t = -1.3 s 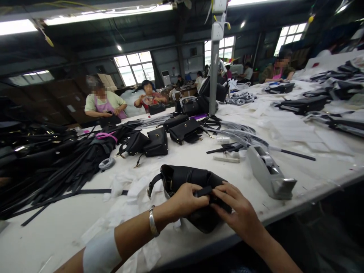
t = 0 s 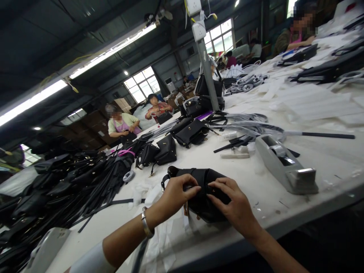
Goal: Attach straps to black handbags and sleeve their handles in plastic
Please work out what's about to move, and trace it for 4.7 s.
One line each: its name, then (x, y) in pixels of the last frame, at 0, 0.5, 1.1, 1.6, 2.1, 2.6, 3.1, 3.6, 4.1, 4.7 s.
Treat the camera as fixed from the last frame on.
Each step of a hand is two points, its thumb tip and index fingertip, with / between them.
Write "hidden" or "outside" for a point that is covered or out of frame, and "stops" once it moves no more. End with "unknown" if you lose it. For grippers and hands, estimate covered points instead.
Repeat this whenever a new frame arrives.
black handbag with gold clasp: (201, 194) (203, 194) (204, 195) (205, 195) (206, 196) (207, 195) (210, 197) (208, 197) (213, 196) (210, 194)
black strap with plastic sleeve: (140, 256) (167, 249) (175, 250) (178, 253) (180, 254) (185, 258) (194, 259) (194, 259) (200, 259) (197, 254)
left hand: (200, 188)/(198, 188) (203, 188)/(205, 187) (202, 196)/(204, 187) (202, 197)/(206, 191) (203, 197)/(207, 194) (203, 196)/(204, 192) (205, 197)/(206, 198) (204, 198)/(202, 199) (206, 199)/(201, 207) (206, 195)/(202, 204)
right hand: (211, 193)/(210, 185) (212, 194)/(211, 185) (212, 195)/(210, 187) (211, 196)/(210, 188) (210, 198)/(208, 189) (210, 198)/(209, 189) (212, 199)/(208, 192) (210, 201)/(208, 192) (213, 199)/(209, 191) (212, 199)/(209, 189)

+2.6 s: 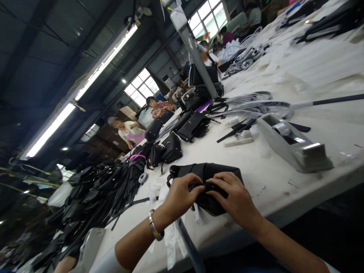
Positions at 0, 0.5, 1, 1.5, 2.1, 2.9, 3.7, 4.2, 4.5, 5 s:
black handbag with gold clasp: (206, 187) (210, 189) (208, 189) (212, 188) (210, 185) (204, 189) (197, 192) (194, 194) stops
black strap with plastic sleeve: (189, 246) (197, 246) (197, 246) (202, 246) (199, 241) (195, 251) (190, 260) (209, 206) (212, 205) (217, 202)
left hand: (202, 188)/(203, 185) (205, 189)/(206, 190) (203, 191)/(202, 191) (206, 191)/(201, 199) (205, 187)/(202, 196) (211, 199)/(209, 187) (210, 201)/(210, 192) (216, 207)/(214, 196) (218, 208)/(217, 198) (223, 206)/(222, 195)
right hand: (211, 189)/(208, 181) (212, 190)/(207, 184) (211, 192)/(208, 184) (213, 190)/(208, 183) (213, 190)/(209, 181) (218, 192)/(209, 187) (215, 196)/(214, 193) (219, 205)/(217, 201) (225, 205)/(223, 203) (228, 202)/(225, 200)

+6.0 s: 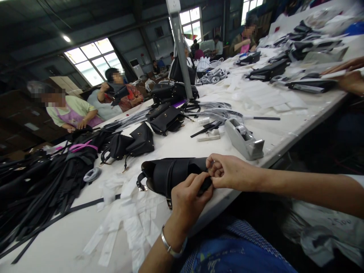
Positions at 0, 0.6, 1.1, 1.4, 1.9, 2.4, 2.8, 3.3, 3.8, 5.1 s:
black handbag with gold clasp: (179, 179) (183, 177) (185, 176) (186, 177) (194, 174) (200, 171) (200, 171) (198, 171) (198, 172) (193, 166)
black strap with plastic sleeve: (206, 184) (212, 180) (211, 179) (191, 239) (201, 234) (204, 224) (203, 222) (201, 224) (201, 224) (191, 219)
left hand: (208, 184)/(209, 175) (210, 186)/(210, 176) (209, 185)/(209, 176) (206, 185)/(206, 176) (203, 180)/(194, 174) (207, 174)/(201, 174) (208, 175)/(200, 174) (203, 175)/(198, 175) (204, 178)/(199, 177) (184, 171)/(184, 164)
right hand: (216, 183)/(209, 170) (227, 180)/(224, 170) (234, 173)/(233, 165) (235, 172)/(234, 168) (211, 179)/(209, 173) (208, 174)/(206, 174) (207, 175)/(207, 176) (205, 176)/(206, 177) (205, 176)/(206, 177) (215, 163)/(212, 159)

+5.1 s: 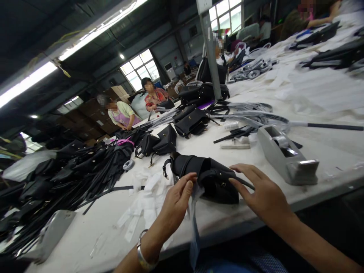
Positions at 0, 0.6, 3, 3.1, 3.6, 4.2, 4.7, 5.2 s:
black handbag with gold clasp: (206, 179) (186, 182) (180, 196) (180, 198) (177, 203) (182, 202) (186, 204) (188, 203)
black strap with plastic sleeve: (195, 235) (178, 210) (220, 178) (219, 181) (250, 165) (219, 168) (216, 145) (223, 148)
left hand: (194, 183)/(198, 175) (167, 201)/(180, 192) (147, 168)/(147, 161) (150, 167)/(150, 158) (146, 170)/(151, 159) (180, 172)/(180, 161) (189, 173)/(190, 163) (193, 173)/(194, 161)
right hand: (233, 182)/(230, 175) (179, 202)/(178, 205) (173, 137)/(182, 139) (167, 154)/(182, 157) (172, 169)/(189, 174) (156, 160)/(155, 156) (227, 99)/(214, 106) (187, 165)/(189, 163)

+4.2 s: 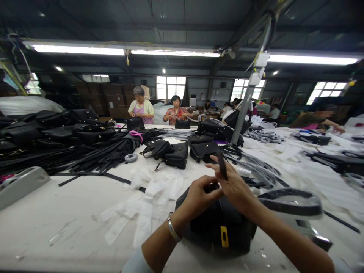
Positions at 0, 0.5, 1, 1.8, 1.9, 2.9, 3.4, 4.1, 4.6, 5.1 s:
black handbag with gold clasp: (216, 221) (217, 225) (217, 226) (216, 225) (216, 225) (216, 225) (214, 222) (212, 224) (213, 230) (215, 235)
black strap with plastic sleeve: (296, 203) (270, 183) (277, 189) (267, 183) (266, 183) (262, 181) (252, 189) (225, 192) (261, 183) (262, 180)
left hand: (224, 191)/(224, 182) (232, 196)/(231, 188) (230, 197)/(232, 188) (231, 191)/(235, 185) (231, 192)/(234, 185) (226, 204)/(223, 188) (213, 199)/(212, 190) (213, 200)/(210, 190) (210, 199)/(210, 196) (156, 211)/(154, 218)
right hand: (215, 170)/(206, 166) (298, 156)/(283, 155) (238, 188)/(231, 187) (250, 184)/(245, 184) (250, 184)/(246, 184) (316, 167)/(308, 164) (273, 177)/(278, 194) (218, 187)/(233, 200) (214, 208)/(206, 192) (216, 197)/(211, 191)

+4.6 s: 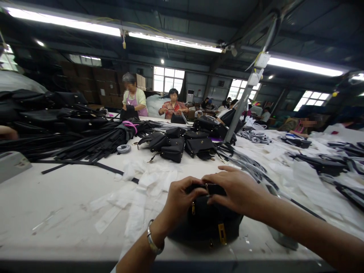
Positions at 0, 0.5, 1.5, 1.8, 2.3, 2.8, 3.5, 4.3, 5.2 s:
black handbag with gold clasp: (208, 218) (209, 223) (223, 236) (230, 250) (231, 253) (234, 259) outside (223, 263) (218, 271)
black strap with plastic sleeve: (256, 176) (256, 174) (267, 183) (276, 176) (279, 181) (281, 185) (234, 208) (230, 202) (238, 225)
left hand: (207, 190)/(206, 188) (151, 201)/(148, 207) (229, 200)/(222, 198) (235, 194)/(230, 198) (238, 214)/(236, 202) (214, 220)/(215, 212) (217, 182)/(213, 178) (214, 221)/(214, 212) (214, 232)/(209, 218)
right hand: (210, 198)/(203, 184) (212, 188)/(208, 182) (235, 180)/(223, 183) (242, 160)/(237, 166) (245, 166)/(237, 170) (261, 202)/(256, 209) (235, 204)/(220, 177) (233, 192)/(227, 186) (252, 222)/(254, 224)

